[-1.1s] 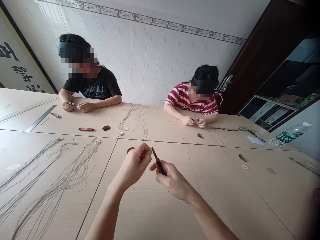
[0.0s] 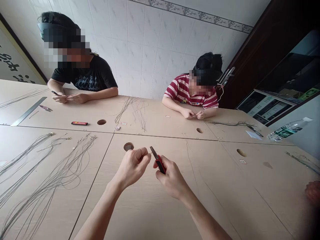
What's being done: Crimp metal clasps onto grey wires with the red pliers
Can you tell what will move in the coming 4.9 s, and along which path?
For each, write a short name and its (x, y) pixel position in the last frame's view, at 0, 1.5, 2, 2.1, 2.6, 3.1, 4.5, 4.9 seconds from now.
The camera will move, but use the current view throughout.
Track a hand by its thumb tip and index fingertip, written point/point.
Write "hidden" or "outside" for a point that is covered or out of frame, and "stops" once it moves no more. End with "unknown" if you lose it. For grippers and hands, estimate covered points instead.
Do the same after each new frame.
red and black pliers: (158, 161) (171, 153) (165, 148) (166, 148) (167, 150) (167, 153) (170, 155) (171, 155)
thin grey wire with metal clasp: (151, 154) (153, 146) (150, 145) (151, 145) (153, 148) stops
left hand: (147, 157)/(137, 163) (145, 146)/(147, 154) (145, 146)/(147, 152) (146, 148)/(148, 153) (148, 151)/(150, 156) (147, 148)/(147, 157) (148, 148)/(147, 157) (151, 151)/(149, 160)
right hand: (159, 174)/(156, 170) (161, 150)/(162, 156) (153, 146)/(154, 151) (154, 146)/(155, 152) (156, 149)/(158, 156) (156, 150)/(157, 156) (158, 150)/(160, 156) (159, 149)/(160, 155)

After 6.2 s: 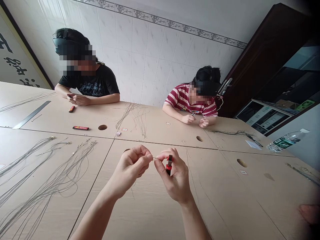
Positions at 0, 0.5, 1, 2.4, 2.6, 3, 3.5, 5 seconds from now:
left hand: (151, 154)/(147, 162) (150, 154)/(146, 163) (152, 154)/(147, 162) (153, 159)/(152, 165) (153, 159)/(152, 165) (151, 159)/(154, 163) (152, 159)/(151, 166) (151, 159)/(149, 167)

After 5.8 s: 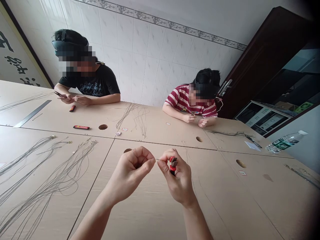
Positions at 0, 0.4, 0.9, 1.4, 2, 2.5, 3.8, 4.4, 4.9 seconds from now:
thin grey wire with metal clasp: (156, 159) (156, 159) (156, 158) (156, 159) (156, 160) (158, 158) (163, 160) (159, 160) (158, 158)
left hand: (153, 159)/(150, 168) (154, 158)/(152, 167) (154, 157)/(152, 165) (154, 159)/(152, 167) (153, 159)/(151, 168) (155, 160)/(156, 165) (160, 163)/(162, 162) (155, 159)/(156, 166) (155, 157)/(153, 165)

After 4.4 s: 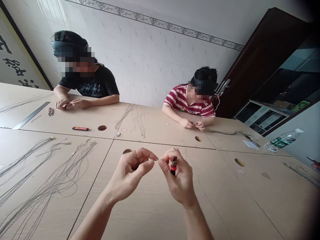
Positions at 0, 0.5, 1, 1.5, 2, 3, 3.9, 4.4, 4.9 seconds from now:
red and black pliers: (174, 166) (171, 165) (169, 165) (170, 163) (172, 161) (172, 158) (163, 157) (158, 154) (148, 158)
thin grey wire with metal clasp: (158, 159) (156, 157) (155, 158) (156, 159) (156, 158) (152, 152) (146, 147) (141, 144) (139, 142)
left hand: (153, 159)/(154, 165) (153, 156)/(151, 164) (153, 157)/(150, 165) (154, 157)/(152, 165) (152, 156)/(153, 164) (150, 152)/(147, 161) (144, 148)/(142, 156) (140, 145)/(139, 152) (137, 145)/(137, 150)
right hand: (161, 160)/(163, 167) (160, 160)/(162, 166) (159, 160)/(162, 167) (159, 158)/(162, 169) (160, 158)/(163, 167) (166, 152)/(162, 151) (154, 155)/(156, 157) (150, 165)/(147, 151) (148, 176)/(145, 157)

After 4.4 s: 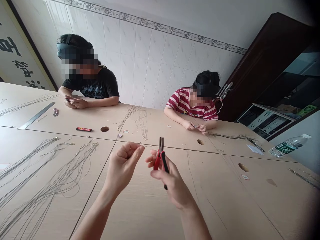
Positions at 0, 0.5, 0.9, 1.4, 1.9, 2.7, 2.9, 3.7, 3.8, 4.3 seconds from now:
red and black pliers: (161, 157) (151, 160) (154, 160) (158, 160) (161, 159) (162, 159) (163, 160) (166, 160) (178, 159) (185, 159)
thin grey wire with metal clasp: (145, 147) (143, 144) (148, 148) (152, 150) (156, 154) (157, 155) (157, 157) (155, 153) (157, 153) (164, 159)
left hand: (143, 148)/(142, 154) (141, 147)/(140, 152) (146, 151)/(146, 157) (149, 152)/(149, 158) (153, 154)/(155, 159) (148, 157)/(155, 159) (148, 158)/(156, 160) (151, 155)/(154, 156) (151, 156)/(154, 157) (159, 163)/(164, 160)
right hand: (154, 168)/(151, 153) (151, 179)/(148, 160) (151, 175)/(150, 158) (156, 170)/(153, 162) (159, 170)/(154, 161) (161, 171)/(158, 164) (161, 172)/(158, 165) (158, 169)/(159, 160) (163, 164)/(165, 159) (168, 161)/(170, 161)

